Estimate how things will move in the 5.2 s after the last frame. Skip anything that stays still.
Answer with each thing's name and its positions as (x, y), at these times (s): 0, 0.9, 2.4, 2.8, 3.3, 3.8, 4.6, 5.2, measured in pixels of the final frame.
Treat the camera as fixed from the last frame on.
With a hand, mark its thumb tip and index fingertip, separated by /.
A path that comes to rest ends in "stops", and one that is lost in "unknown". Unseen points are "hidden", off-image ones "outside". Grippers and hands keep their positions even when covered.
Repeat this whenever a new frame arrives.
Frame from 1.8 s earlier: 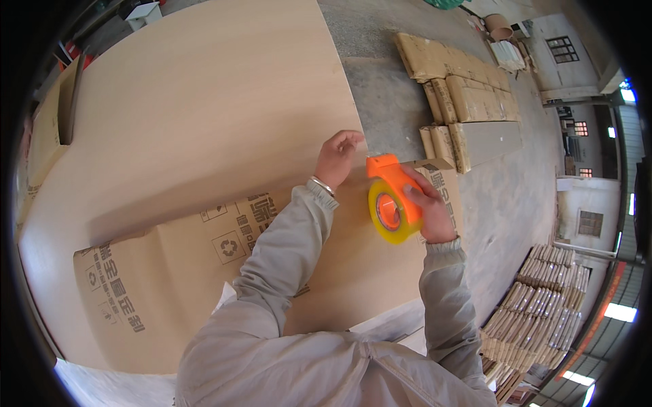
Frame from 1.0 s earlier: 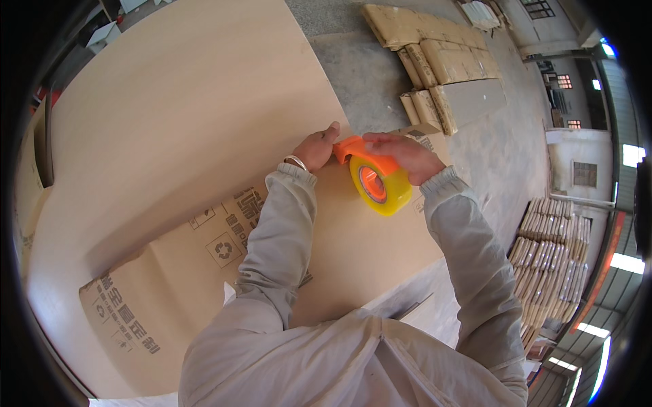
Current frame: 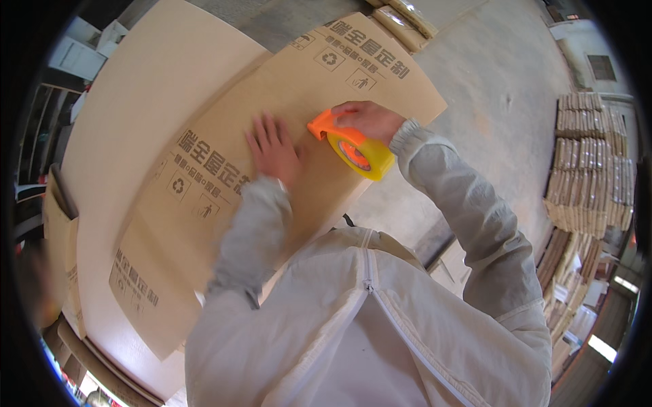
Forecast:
orange tape dispenser with yellowish tape roll: (351, 146) (380, 187) (403, 251) (293, 297) (159, 258) (169, 258) (240, 293) (257, 301)
long package wrapped in printed brown cardboard: (270, 163) (239, 142) (239, 142) (239, 142) (239, 142) (260, 192) (215, 178) (215, 178)
left hand: (301, 147)/(277, 118) (317, 179)/(302, 156) (368, 213)/(372, 202) (259, 278)/(264, 278) (155, 181)/(155, 177) (144, 210)/(142, 204) (225, 300)/(191, 282) (232, 294)/(219, 273)
right hand: (339, 123)/(335, 116) (385, 186)/(375, 174) (423, 250)/(413, 230) (308, 305)/(294, 280) (148, 252)/(151, 231) (150, 243)/(154, 235) (224, 286)/(221, 277) (246, 302)/(248, 287)

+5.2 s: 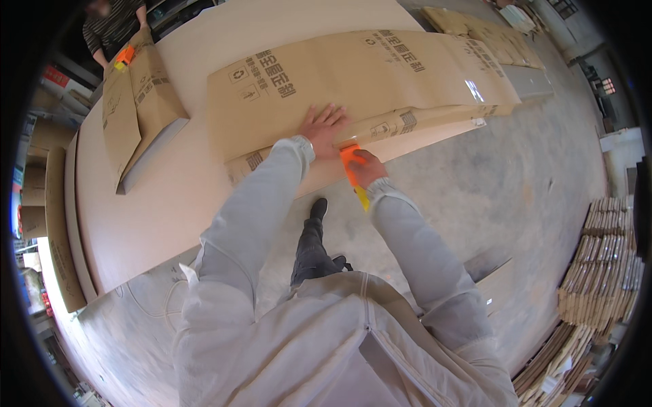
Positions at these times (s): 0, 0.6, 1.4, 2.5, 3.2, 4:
orange tape dispenser with yellowish tape roll: (356, 173) (402, 239) (455, 150) (357, 117) (361, 119) (449, 105)
left hand: (338, 150)/(349, 117) (402, 127)/(407, 95) (385, 122)/(367, 109) (268, 149)/(260, 151) (288, 116)/(264, 110) (381, 88)/(357, 81)
right hand: (350, 161)/(354, 157) (405, 232)/(403, 224) (472, 156)/(461, 141) (337, 113)/(332, 117) (340, 118)/(337, 120) (440, 103)/(428, 105)

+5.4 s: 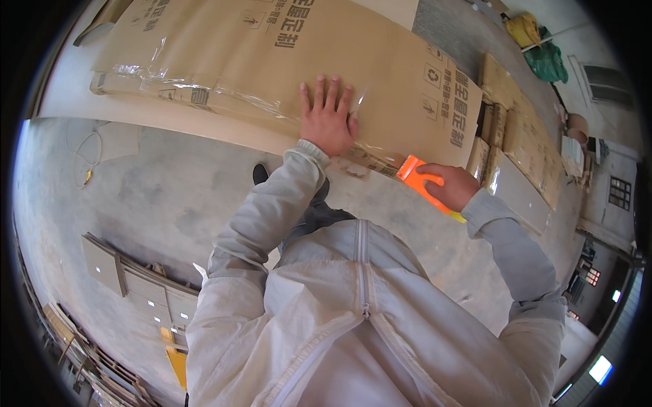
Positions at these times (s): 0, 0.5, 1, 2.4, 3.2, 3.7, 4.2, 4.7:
orange tape dispenser with yellowish tape roll: (428, 186) (433, 199) (481, 234) (443, 197) (331, 52) (337, 58) stops
long package wrapped in printed brown cardboard: (280, 66) (280, 66) (280, 66) (280, 66) (280, 66) (256, 64) (261, 58) (264, 71)
left hand: (351, 116)/(349, 87) (382, 147)/(397, 128) (405, 174)/(424, 155) (230, 83)/(205, 68) (354, 144)/(324, 121) (378, 150)/(348, 153) (395, 151)/(373, 160) (408, 164)/(393, 165)
right hand: (427, 184)/(420, 170) (435, 206)/(434, 193) (456, 236)/(459, 234) (478, 192)/(464, 169) (353, 25)/(334, 33) (360, 24)/(351, 15) (419, 59)/(404, 52) (428, 67)/(412, 60)

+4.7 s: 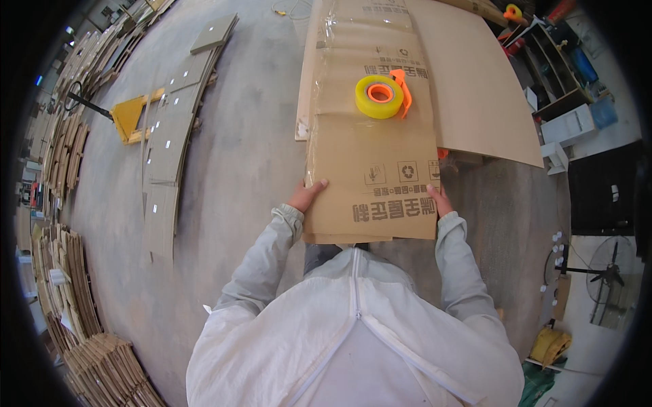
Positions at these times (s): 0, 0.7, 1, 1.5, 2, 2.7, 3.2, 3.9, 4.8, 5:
long package wrapped in printed brown cardboard: (371, 92) (370, 96) (368, 99) (368, 99) (368, 100) (369, 98) (369, 100) (369, 108) (375, 113) (374, 118)
left hand: (323, 178)/(322, 180) (322, 206)/(304, 216) (322, 209)/(306, 222) (322, 205)/(303, 217) (317, 203)/(306, 215) (313, 201)/(312, 210) (312, 203)/(313, 209) (304, 213)/(312, 214) (326, 219)/(315, 183) (328, 214)/(312, 185)
right hand: (429, 185)/(429, 177) (424, 207)/(432, 217) (423, 209)/(432, 217) (428, 208)/(437, 219) (429, 213)/(440, 222) (423, 214)/(418, 209) (420, 210)/(417, 206) (434, 221)/(427, 213) (457, 192)/(442, 205) (453, 186)/(441, 200)

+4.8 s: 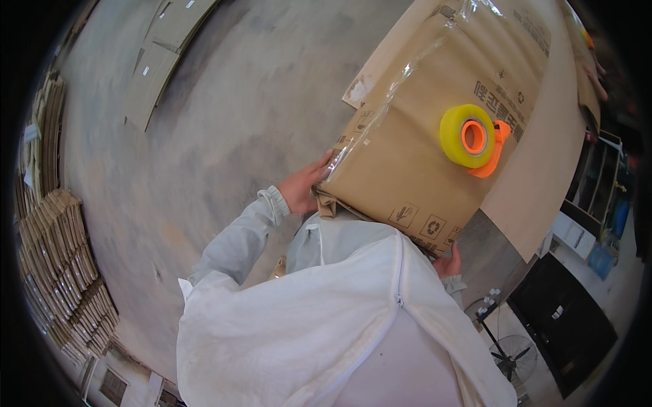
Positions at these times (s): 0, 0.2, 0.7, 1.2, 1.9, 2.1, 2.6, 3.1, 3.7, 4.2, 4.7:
orange tape dispenser with yellowish tape roll: (474, 138) (474, 138) (474, 138) (474, 138) (474, 138) (473, 139) (401, 229) (405, 225) (325, 325) (273, 348) (262, 316)
long package wrapped in printed brown cardboard: (443, 117) (439, 122) (442, 125) (447, 116) (448, 118) (444, 116) (443, 116) (449, 98) stops
left hand: (326, 202)/(336, 160) (331, 200)/(331, 159) (348, 207)/(328, 154) (339, 172)/(328, 151) (341, 170)/(332, 157) (343, 169)/(334, 157) (340, 169)/(327, 153) (349, 161)/(346, 151) (334, 225)/(339, 211) (328, 223)/(338, 226) (365, 155)/(368, 160)
right hand: (454, 242)/(433, 237) (455, 239)/(436, 235) (453, 239)/(435, 232) (450, 241)/(438, 231) (503, 193)/(501, 193) (487, 130)/(498, 129) (464, 165)/(479, 138) (469, 164)/(460, 127) (430, 221)/(405, 171) (385, 254)/(357, 218) (392, 228)/(370, 193)

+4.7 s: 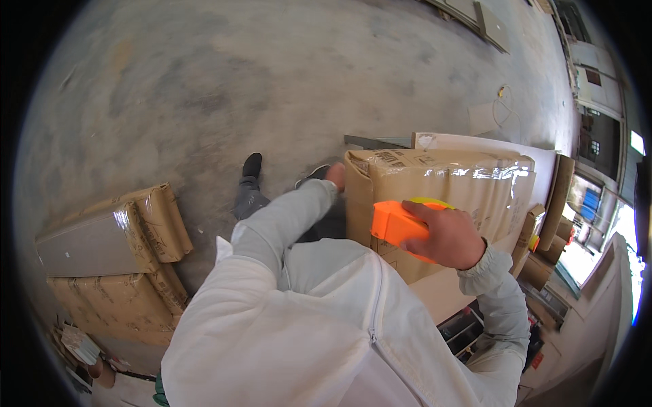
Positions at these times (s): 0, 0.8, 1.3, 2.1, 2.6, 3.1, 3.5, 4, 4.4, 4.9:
orange tape dispenser with yellowish tape roll: (407, 227) (499, 188) (507, 200) (485, 295) (403, 365) (384, 341) (384, 330) (436, 322) (455, 305) (468, 292)
left hand: (342, 175)/(338, 181) (338, 196)/(348, 185) (406, 229)/(423, 203) (430, 214)/(441, 190) (359, 287)/(365, 290) (330, 217)/(334, 220) (376, 240)/(374, 238) (379, 276)/(380, 256) (406, 271)/(415, 249) (415, 262)/(425, 240)
right hand: (409, 244)/(408, 206) (469, 230)/(469, 205) (440, 200)/(445, 196) (477, 257)/(478, 242) (400, 325)/(391, 296) (403, 300)/(397, 270) (410, 290)/(406, 264) (441, 284)/(439, 262) (456, 272)/(457, 252) (432, 262)/(436, 256)

